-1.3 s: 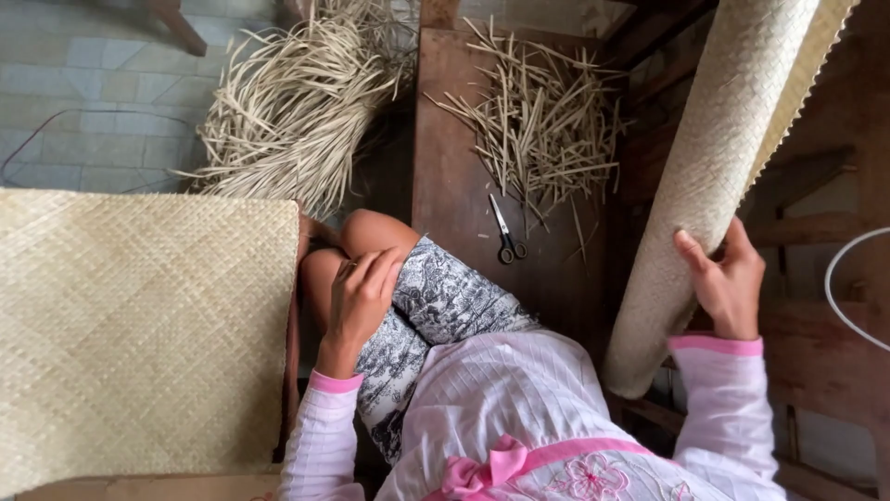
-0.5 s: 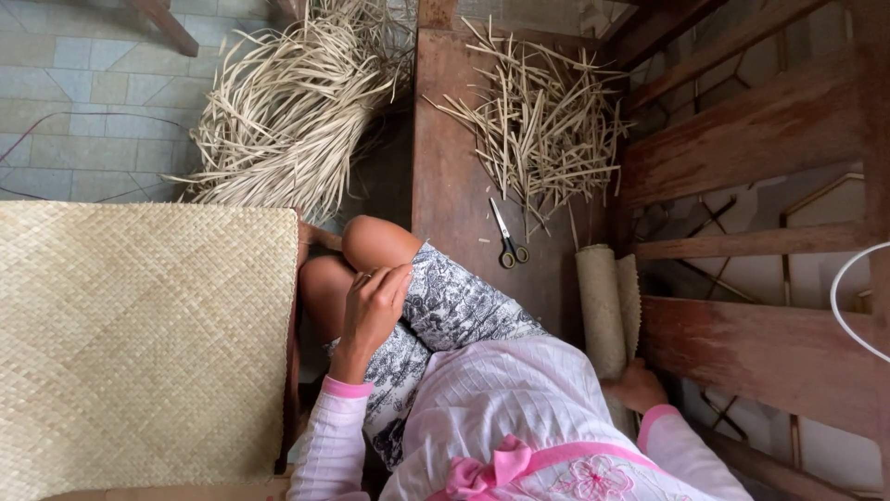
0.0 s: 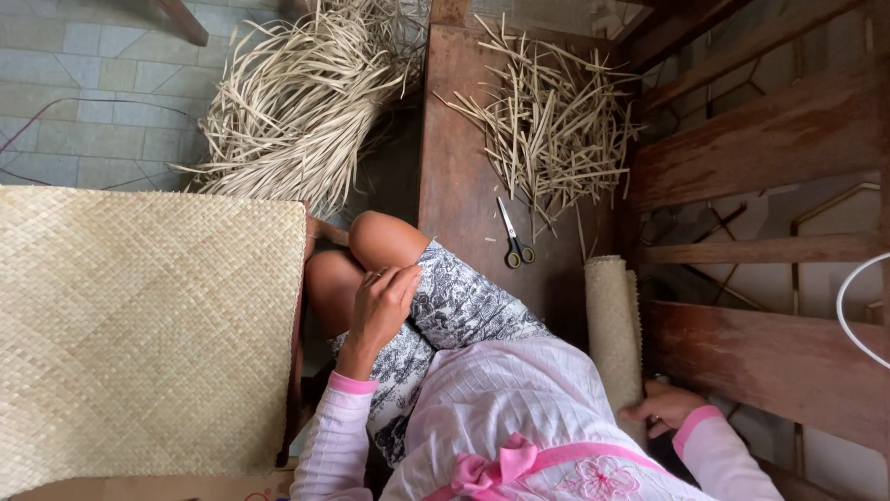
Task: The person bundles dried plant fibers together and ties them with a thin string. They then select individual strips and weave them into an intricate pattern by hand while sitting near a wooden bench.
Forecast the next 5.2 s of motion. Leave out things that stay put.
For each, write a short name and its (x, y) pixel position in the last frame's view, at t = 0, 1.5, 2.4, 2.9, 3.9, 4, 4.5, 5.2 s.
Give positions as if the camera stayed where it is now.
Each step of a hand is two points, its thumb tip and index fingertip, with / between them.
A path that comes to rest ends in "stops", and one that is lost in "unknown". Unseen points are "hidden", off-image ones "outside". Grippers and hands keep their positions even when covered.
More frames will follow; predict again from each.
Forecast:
rolled woven mat: (615, 348) (602, 153) (603, 145) (600, 144) (604, 154) stops
large bundle of dried fiber strips: (289, 122) (289, 122) (289, 122) (289, 122) (289, 122) (289, 122) (313, 108) outside
left hand: (417, 278)/(419, 268) (413, 285)/(410, 276) (411, 287)/(410, 278) (406, 293)/(403, 282) (351, 139)/(304, 101) (355, 141)/(307, 96) (304, 124)/(308, 126) (76, 7)/outside
right hand: (622, 416)/(619, 397) (562, 202)/(589, 176) (580, 200)/(602, 153) (566, 195)/(594, 154) (417, 268)/(421, 226) (420, 258)/(421, 225) (409, 253)/(415, 216) (413, 209)/(416, 155)

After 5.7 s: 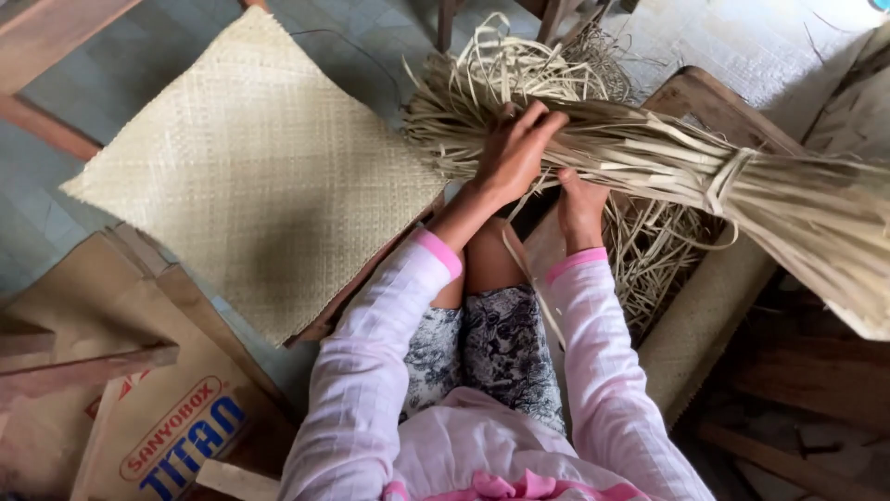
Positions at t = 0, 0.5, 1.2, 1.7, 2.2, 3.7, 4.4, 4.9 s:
large bundle of dried fiber strips: (612, 146) (605, 135) (483, 176) (499, 177) (459, 178) (537, 201) (509, 204) (458, 207)
pile of short fiber trimmings: (651, 257) (651, 257) (651, 257) (651, 257) (651, 257) (651, 257) (651, 257) (646, 217)
thin fiber tie strip: (723, 181) (683, 156) (488, 281) (485, 307) (485, 299) (529, 317) (495, 314) (469, 331)
left hand: (536, 153)/(560, 124) (453, 169)/(421, 119) (455, 108)/(442, 112) (500, 118)/(463, 106) (430, 128)/(411, 113) (371, 181)/(356, 167) (450, 159)/(457, 182) (473, 209)/(432, 209)
right hand: (551, 158)/(589, 129) (545, 130)/(587, 123) (492, 218)/(519, 177) (464, 280)/(506, 212) (456, 276)/(471, 200) (518, 280)/(562, 221) (490, 277)/(537, 216) (568, 234)/(570, 221)

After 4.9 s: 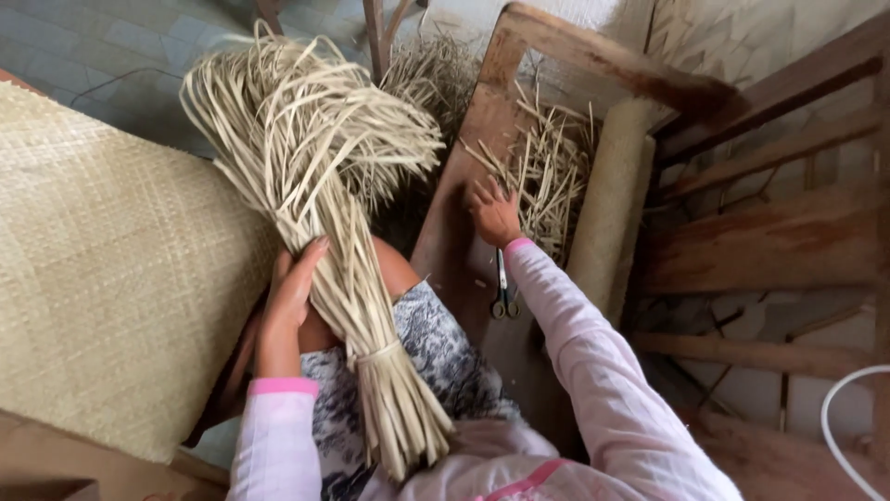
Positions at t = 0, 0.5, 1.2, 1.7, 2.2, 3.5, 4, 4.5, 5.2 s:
large bundle of dried fiber strips: (323, 223) (319, 225) (319, 236) (327, 230) (327, 227) (328, 230) (328, 255) (314, 265) (306, 260)
black-handled scissors: (502, 288) (502, 288) (499, 281) (480, 271) (489, 274) (521, 291) (513, 319) stops
pile of short fiber trimmings: (545, 170) (559, 157) (556, 188) stops
thin fiber tie strip: (375, 354) (383, 362) (377, 365) (381, 361) (383, 360) (381, 359) (384, 357) (369, 361) (360, 371)
left hand: (338, 221)/(302, 226) (332, 236)/(293, 245) (316, 257)/(289, 256) (324, 243)/(294, 245) (326, 242)/(302, 237) (322, 234)/(286, 237) (329, 352)/(337, 342) (354, 372)/(351, 368) (353, 399)/(356, 402)
right hand: (471, 208)/(470, 194) (552, 234)/(556, 207) (452, 295)/(454, 287) (479, 283)/(484, 275) (500, 269)/(502, 257) (521, 308)/(529, 296) (405, 344)/(409, 320) (342, 400)/(369, 316) (362, 353)/(360, 352)

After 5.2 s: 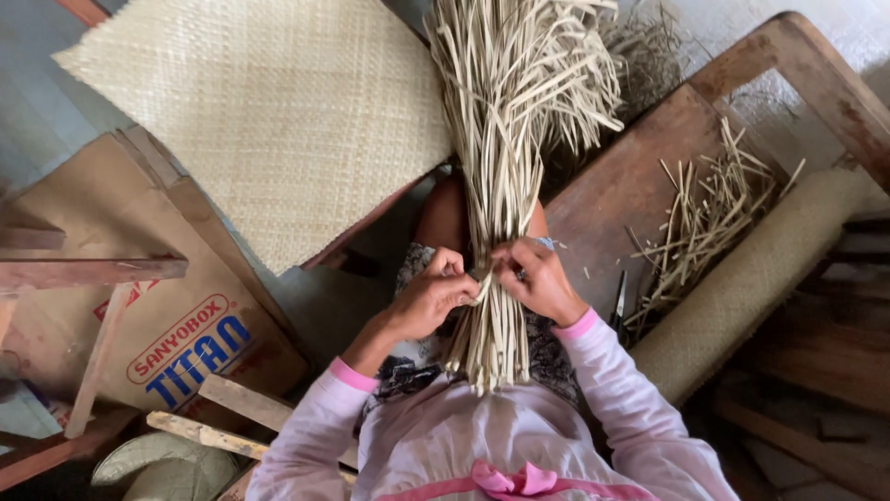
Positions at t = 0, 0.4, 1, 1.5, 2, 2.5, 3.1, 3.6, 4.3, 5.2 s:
large bundle of dried fiber strips: (498, 153) (502, 167) (502, 167) (502, 167) (502, 167) (502, 167) (502, 167) (502, 167) (502, 167) (501, 175)
thin fiber tie strip: (485, 276) (497, 267) (502, 266) (498, 274) (495, 274) (492, 273) (505, 271) (516, 270) (500, 271) (496, 274)
left hand: (473, 295)/(474, 299) (437, 301)/(442, 291) (485, 274)/(484, 269) (482, 274)/(481, 275) (479, 272)/(480, 274) (481, 275)/(484, 272) (477, 274)/(482, 271) (499, 276)/(499, 269) (376, 227)/(377, 220) (475, 316)/(496, 318)
right hand: (497, 262)/(495, 260) (542, 241)/(533, 241) (554, 243)/(574, 241) (512, 264)/(512, 263) (521, 266)/(518, 265) (502, 271)/(504, 265) (559, 258)/(558, 258) (595, 250)/(594, 249) (532, 270)/(535, 260) (512, 293)/(516, 276)

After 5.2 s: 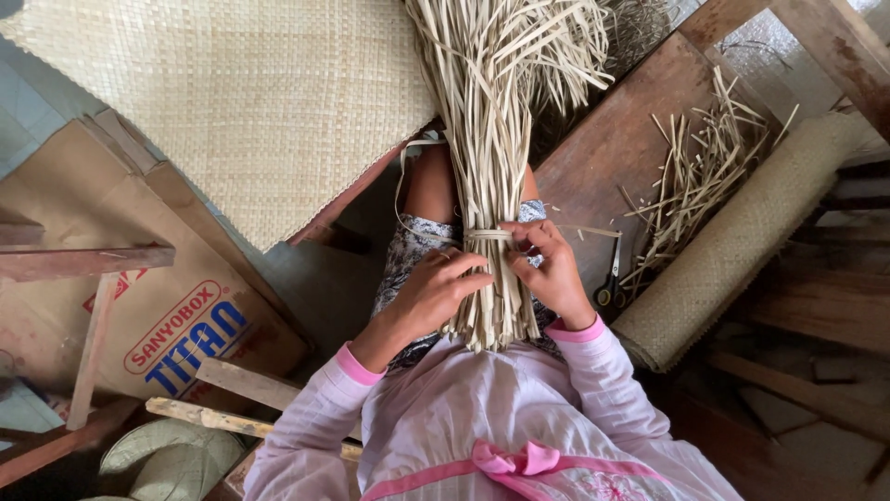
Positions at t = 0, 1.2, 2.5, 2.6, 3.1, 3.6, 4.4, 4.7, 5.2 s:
large bundle of dried fiber strips: (487, 132) (549, 119) (554, 113) stops
thin fiber tie strip: (487, 235) (577, 219) (602, 268) (605, 268) (620, 273) (631, 262) outside (810, 283) (812, 266)
left hand: (467, 280)/(489, 280) (561, 270)/(534, 212) (536, 202)/(545, 193) (573, 214)/(581, 211) (607, 274)/(602, 272) (726, 228)/(725, 233) (851, 188)/(861, 191) (716, 290)/(714, 283) (608, 188)/(614, 186)
right hand: (503, 254)/(507, 236) (543, 254)/(585, 189) (632, 279)/(634, 271) (635, 282)/(630, 272) (618, 290)/(633, 276) (622, 279)/(646, 265) outside (871, 290)/outside (800, 298)/(809, 293)

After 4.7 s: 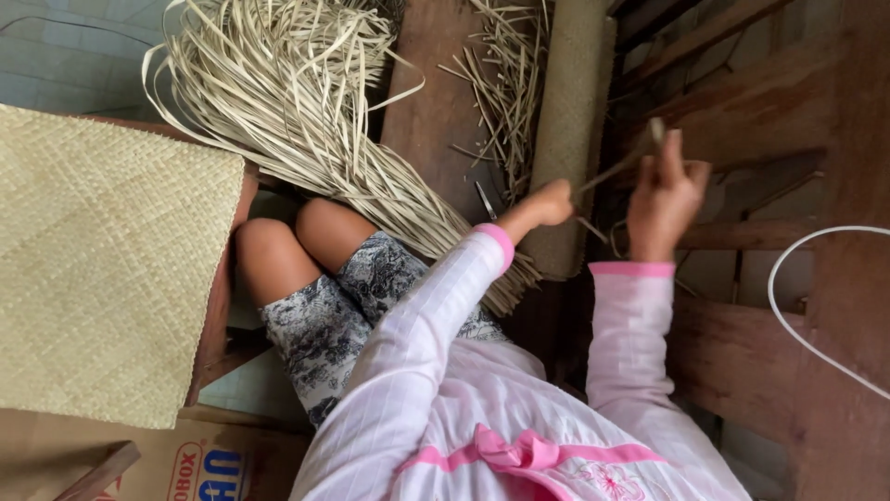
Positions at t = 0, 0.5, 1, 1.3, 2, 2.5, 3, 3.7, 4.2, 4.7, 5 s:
thin fiber tie strip: (619, 167) (587, 175) stops
few long fiber strips: hidden hidden hidden (493, 239) (495, 248) (486, 231) (472, 254) (491, 230) (503, 274) (452, 39) (396, 89)
left hand: (570, 203)/(569, 195) (408, 196)/(413, 189) (434, 245)/(445, 240) (428, 242)/(441, 235) (478, 244)/(481, 243) (453, 209)/(457, 214) (458, 223)/(452, 230) (470, 212)/(471, 210) (371, 165)/(368, 169) (415, 153)/(410, 156) (422, 177)/(422, 187)
right hand: (649, 160)/(673, 134) (610, 192)/(615, 183) (494, 263)/(499, 250) (515, 248)/(517, 244) (513, 252)/(511, 249) (503, 255)/(510, 261) (469, 279)/(470, 266) (520, 248)/(514, 253) (677, 462)/(706, 429) (454, 208)/(463, 167) (383, 182)/(391, 151)

